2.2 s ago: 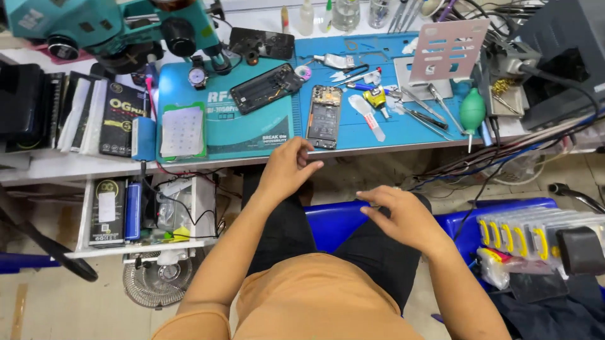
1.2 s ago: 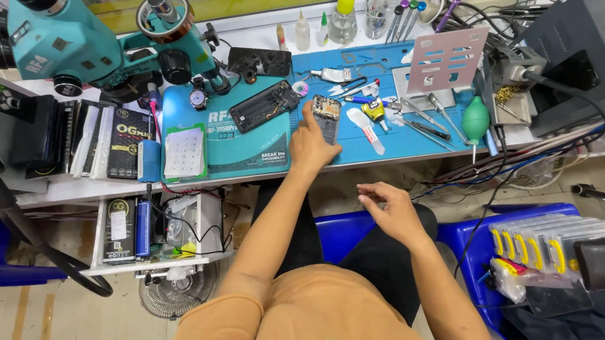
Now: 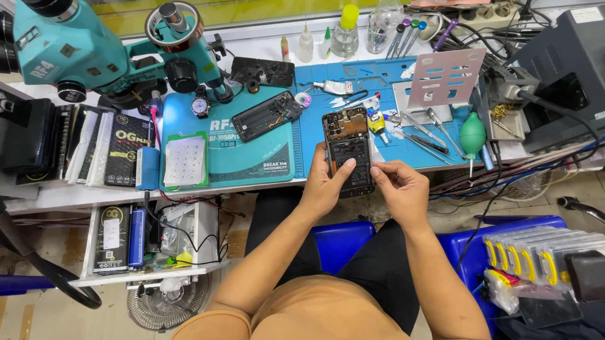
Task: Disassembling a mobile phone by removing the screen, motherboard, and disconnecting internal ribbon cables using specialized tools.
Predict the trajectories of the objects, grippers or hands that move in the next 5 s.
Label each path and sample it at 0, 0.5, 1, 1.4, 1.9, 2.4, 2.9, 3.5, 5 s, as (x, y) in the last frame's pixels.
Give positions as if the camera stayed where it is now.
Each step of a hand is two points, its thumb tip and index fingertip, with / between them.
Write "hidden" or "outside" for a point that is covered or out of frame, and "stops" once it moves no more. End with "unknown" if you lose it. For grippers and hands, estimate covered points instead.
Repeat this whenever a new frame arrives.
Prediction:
opened phone body with motherboard: (349, 152) (350, 154) (358, 162) (360, 164) (360, 160) (359, 164) (366, 169) (367, 167) (351, 161)
black phone battery: (351, 161) (351, 161) (359, 169) (361, 171) (361, 169) (360, 171) (367, 176) (366, 174) (353, 168)
left hand: (351, 158)/(345, 145) (350, 160)/(347, 144) (356, 170)/(355, 153) (357, 170)/(358, 155) (358, 171)/(355, 152) (361, 175)/(357, 157) (370, 179)/(368, 158) (369, 177)/(366, 154) (361, 170)/(348, 149)
right hand: (372, 168)/(374, 164) (376, 156)/(384, 140) (376, 148)/(391, 128) (383, 149)/(396, 133) (384, 149)/(394, 135) (413, 149)/(410, 146) (430, 155)/(430, 151) (445, 157)/(424, 158) (374, 167)/(380, 158)

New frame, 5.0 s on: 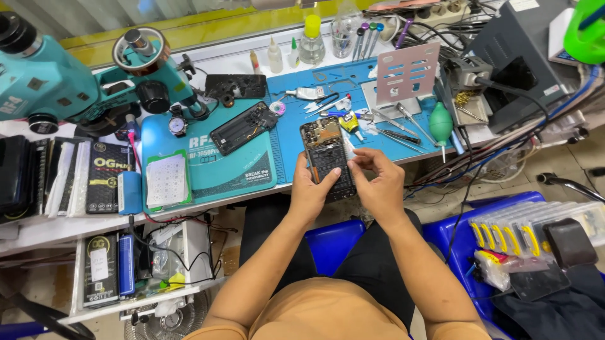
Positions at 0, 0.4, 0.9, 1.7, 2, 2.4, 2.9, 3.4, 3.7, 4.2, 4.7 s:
opened phone body with motherboard: (328, 159) (330, 160) (333, 148) (293, 141) (295, 141) (306, 140) (320, 140) (321, 141) (317, 144) (315, 149) (314, 151)
black phone battery: (331, 165) (332, 166) (337, 156) (299, 146) (301, 146) (312, 147) (325, 148) (326, 149) (323, 151) (318, 154) (316, 157)
thin plastic pry strip with red label: (350, 148) (350, 148) (350, 148) (350, 148) (345, 145) (379, 133) (369, 146) (371, 145) (369, 144) (365, 151) (356, 155)
left hand: (337, 166)/(323, 147) (341, 168)/(321, 150) (302, 146)/(340, 136) (277, 141)/(291, 129) (289, 148)/(288, 139) (304, 146)/(300, 135) (319, 146)/(315, 135) (320, 145)/(317, 135) (317, 147)/(310, 136) (340, 164)/(308, 144) (334, 164)/(308, 143)
right hand: (350, 162)/(354, 152) (352, 167)/(355, 156) (360, 149)/(368, 139) (378, 145)/(377, 139) (352, 154)/(352, 145) (361, 137)/(366, 137) (352, 141)/(359, 143) (354, 141)/(361, 143) (351, 144)/(359, 143) (347, 153)/(356, 148) (341, 153)/(347, 155)

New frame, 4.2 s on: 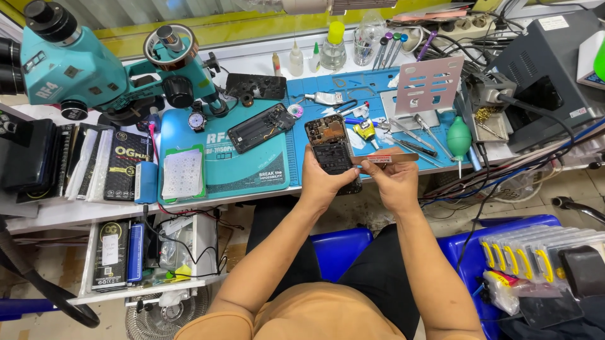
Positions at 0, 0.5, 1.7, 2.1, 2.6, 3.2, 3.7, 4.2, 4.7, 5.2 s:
opened phone body with motherboard: (333, 154) (331, 156) (336, 145) (338, 142) (326, 154) (325, 160) (318, 156) stops
black phone battery: (335, 159) (333, 161) (356, 164) (351, 158) (377, 152) (387, 149) (365, 159) (362, 172) (364, 163) (359, 161)
thin plastic pry strip with red label: (384, 159) (375, 162) hidden hidden (366, 175) (379, 174) hidden hidden hidden (383, 163)
left hand: (357, 171)/(326, 148) (350, 170)/(325, 147) (344, 165)/(329, 139) (323, 150)/(326, 131) (305, 160)/(307, 149) (338, 169)/(311, 132) (373, 182)/(356, 129) (380, 195)/(364, 130) (353, 158)/(355, 154) (356, 159)/(355, 151)
right hand: (363, 159)/(373, 156) (358, 160)/(364, 161) (343, 169)/(347, 155) (349, 161)/(350, 166) (377, 155)/(373, 158) (387, 154)/(387, 152) (368, 164)/(368, 159) (377, 175)/(362, 166) (368, 162)/(365, 163) (363, 160)/(358, 164)

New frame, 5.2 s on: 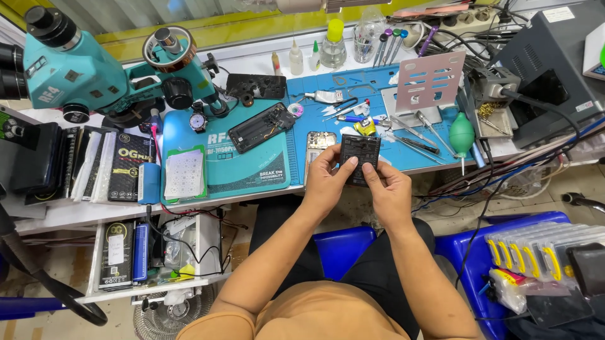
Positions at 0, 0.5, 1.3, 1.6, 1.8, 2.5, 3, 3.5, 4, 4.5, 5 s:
right hand: (363, 159)/(358, 162) (365, 166)/(360, 166) (364, 164)/(360, 165) (362, 165)/(359, 166) (364, 166)/(360, 166) (363, 165)/(360, 165) (363, 167)/(360, 168) (361, 164)/(363, 165) (372, 155)/(371, 149) (374, 151)/(373, 148) (373, 149)/(375, 149)

